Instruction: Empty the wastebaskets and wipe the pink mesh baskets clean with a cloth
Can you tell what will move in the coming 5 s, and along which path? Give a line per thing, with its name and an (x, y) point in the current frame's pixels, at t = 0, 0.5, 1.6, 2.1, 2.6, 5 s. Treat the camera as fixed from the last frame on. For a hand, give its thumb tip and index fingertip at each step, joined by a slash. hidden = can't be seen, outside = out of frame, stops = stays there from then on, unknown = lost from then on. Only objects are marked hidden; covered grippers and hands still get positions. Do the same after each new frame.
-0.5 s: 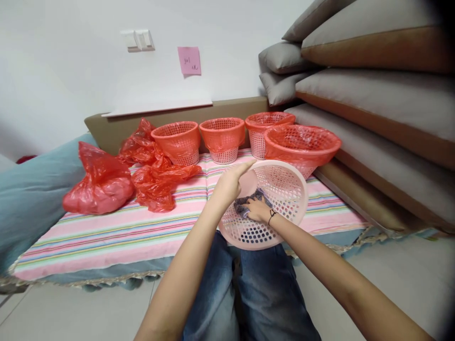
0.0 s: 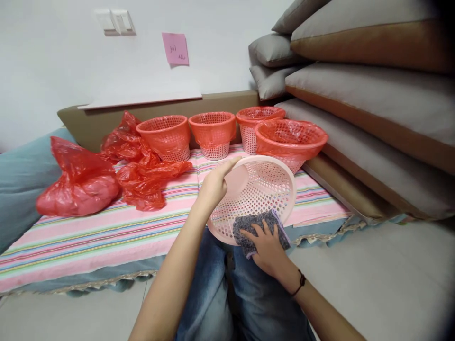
unlined pale pink mesh basket: (251, 200) (234, 204) (225, 211) (224, 211) (223, 206) (227, 214)
gray cleaning cloth: (259, 232) (243, 215) (234, 260) (298, 251) (314, 258) (218, 205)
left hand: (223, 180)/(241, 158) (195, 199)/(203, 175) (180, 215)/(177, 199) (252, 181)/(262, 179) (254, 171)/(254, 176) (238, 173)/(241, 171)
right hand: (253, 253)/(240, 231) (246, 199)/(239, 193) (244, 286)/(223, 268) (311, 252)/(303, 241) (331, 262)/(323, 244) (213, 215)/(207, 211)

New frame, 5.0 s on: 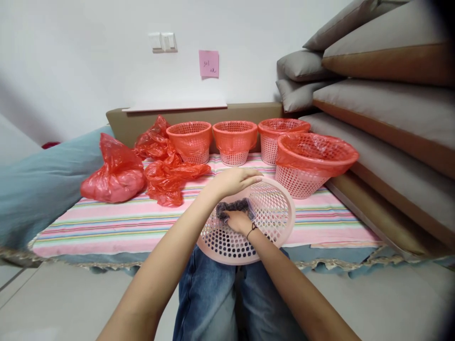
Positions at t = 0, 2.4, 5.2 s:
unlined pale pink mesh basket: (246, 219) (245, 209) (248, 208)
left hand: (261, 180)/(263, 179) (233, 175)/(250, 172) (247, 173)/(258, 175)

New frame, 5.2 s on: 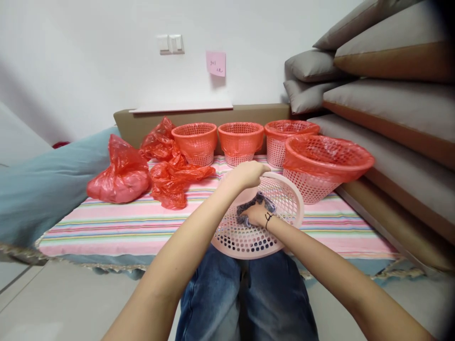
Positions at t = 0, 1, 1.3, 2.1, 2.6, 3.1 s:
unlined pale pink mesh basket: (256, 214) (258, 211) (254, 212) (247, 217) stops
gray cleaning cloth: hidden (238, 251) hidden hidden (219, 205) (213, 240)
left hand: (255, 176)/(266, 179) (257, 175)/(266, 179) (255, 178)/(264, 180) (232, 185)/(239, 186) (234, 184)/(244, 183) (234, 184)/(247, 180)

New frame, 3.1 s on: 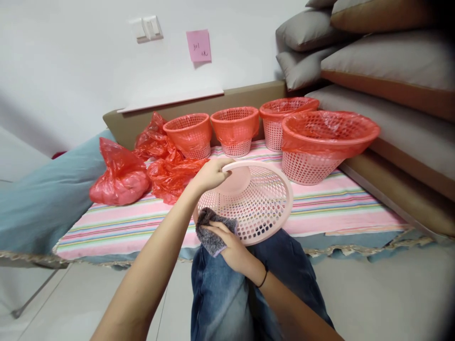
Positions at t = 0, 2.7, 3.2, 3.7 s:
gray cleaning cloth: (213, 231) (225, 223) (220, 213) (216, 204)
right hand: (215, 242)/(200, 227) (234, 229)/(216, 219) unknown

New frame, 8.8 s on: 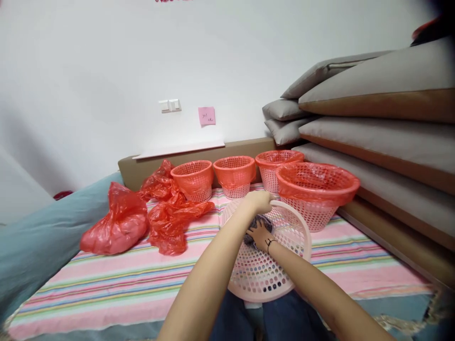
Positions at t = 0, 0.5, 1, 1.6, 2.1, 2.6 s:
gray cleaning cloth: hidden hidden (249, 235) (273, 283) (256, 230) hidden

